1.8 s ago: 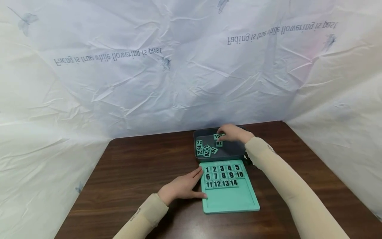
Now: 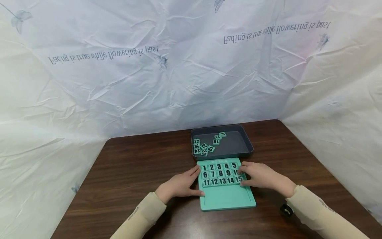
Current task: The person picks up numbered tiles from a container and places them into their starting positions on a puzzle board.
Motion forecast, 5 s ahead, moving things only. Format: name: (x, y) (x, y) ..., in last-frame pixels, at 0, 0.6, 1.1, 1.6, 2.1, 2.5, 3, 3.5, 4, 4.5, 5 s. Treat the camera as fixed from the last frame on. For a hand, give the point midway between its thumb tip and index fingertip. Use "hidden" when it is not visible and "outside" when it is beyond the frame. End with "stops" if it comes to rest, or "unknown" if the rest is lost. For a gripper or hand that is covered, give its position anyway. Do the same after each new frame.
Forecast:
green number tile 16: (196, 146) (196, 146) (196, 146) (196, 146) (196, 146) (196, 146) (196, 146) (196, 146) (199, 146) (208, 145) (204, 145)
right hand: (241, 183) (241, 183) (239, 168) (229, 136) (222, 122) (216, 127) (208, 140) (199, 147) (198, 150) (207, 148) (203, 150)

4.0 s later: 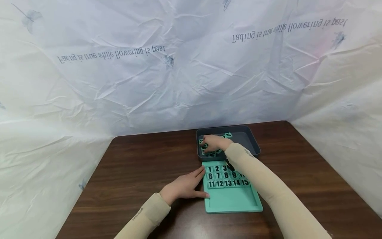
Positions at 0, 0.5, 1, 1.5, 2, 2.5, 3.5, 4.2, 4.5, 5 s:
green number tile 16: (204, 147) (214, 146) (210, 146) (211, 144) (214, 158) (219, 194) (213, 193) stops
right hand: (203, 151) (213, 149) (208, 151) (211, 145) (215, 161) (219, 198) (211, 198) (215, 153) (219, 130) (228, 129)

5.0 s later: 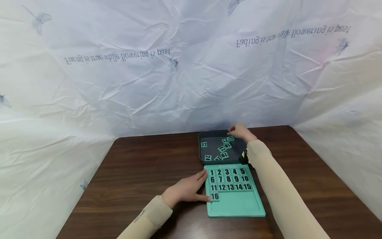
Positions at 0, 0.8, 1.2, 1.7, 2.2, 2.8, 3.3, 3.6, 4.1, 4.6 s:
green number tile 17: (230, 139) (232, 139) (236, 142) (234, 140) (235, 158) (232, 193) (228, 198) (226, 197) stops
right hand: (230, 132) (232, 143) (236, 143) (234, 139) (233, 159) (230, 196) (226, 203) (225, 201) (223, 202) (221, 196)

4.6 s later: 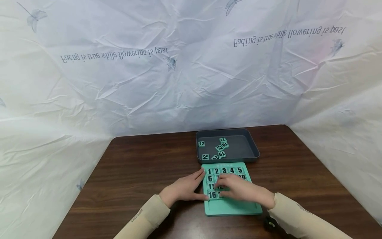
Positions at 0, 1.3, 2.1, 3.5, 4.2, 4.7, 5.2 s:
green number tile 18: (225, 144) (224, 145) (230, 148) (234, 153) (233, 156) (236, 194) (235, 203)
right hand: (218, 194) (226, 143) (232, 151) (236, 154) (236, 159) (238, 198) (237, 207)

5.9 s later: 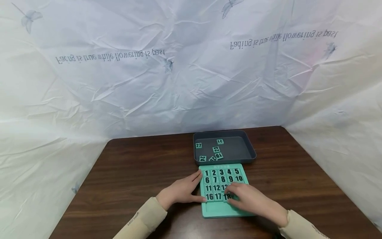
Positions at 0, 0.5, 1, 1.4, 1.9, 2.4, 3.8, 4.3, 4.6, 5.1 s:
green number tile 19: (219, 156) (219, 156) (219, 156) (219, 156) (219, 156) (220, 156) (222, 157) (223, 154) (225, 150) (237, 172)
right hand: (227, 202) (227, 199) (225, 172) (218, 151) (213, 157) (222, 154) (222, 158) (222, 155) (225, 153) (236, 176)

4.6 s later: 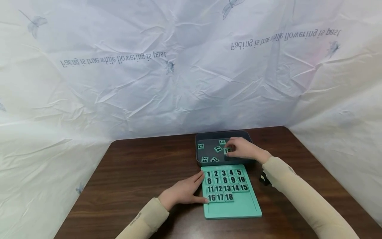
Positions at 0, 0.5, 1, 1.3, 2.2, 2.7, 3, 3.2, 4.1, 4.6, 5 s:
green number tile 19: (227, 151) (239, 173) (243, 196) (240, 198) stops
green number tile 20: (215, 159) (215, 159) (215, 159) (215, 159) (215, 159) (215, 159) (215, 159) (214, 160) (225, 159) (223, 158) (225, 151)
right hand: (227, 154) (238, 177) (242, 200) (239, 202) (233, 202) (226, 180) (216, 160) (212, 159) (227, 159) (224, 160) (226, 153)

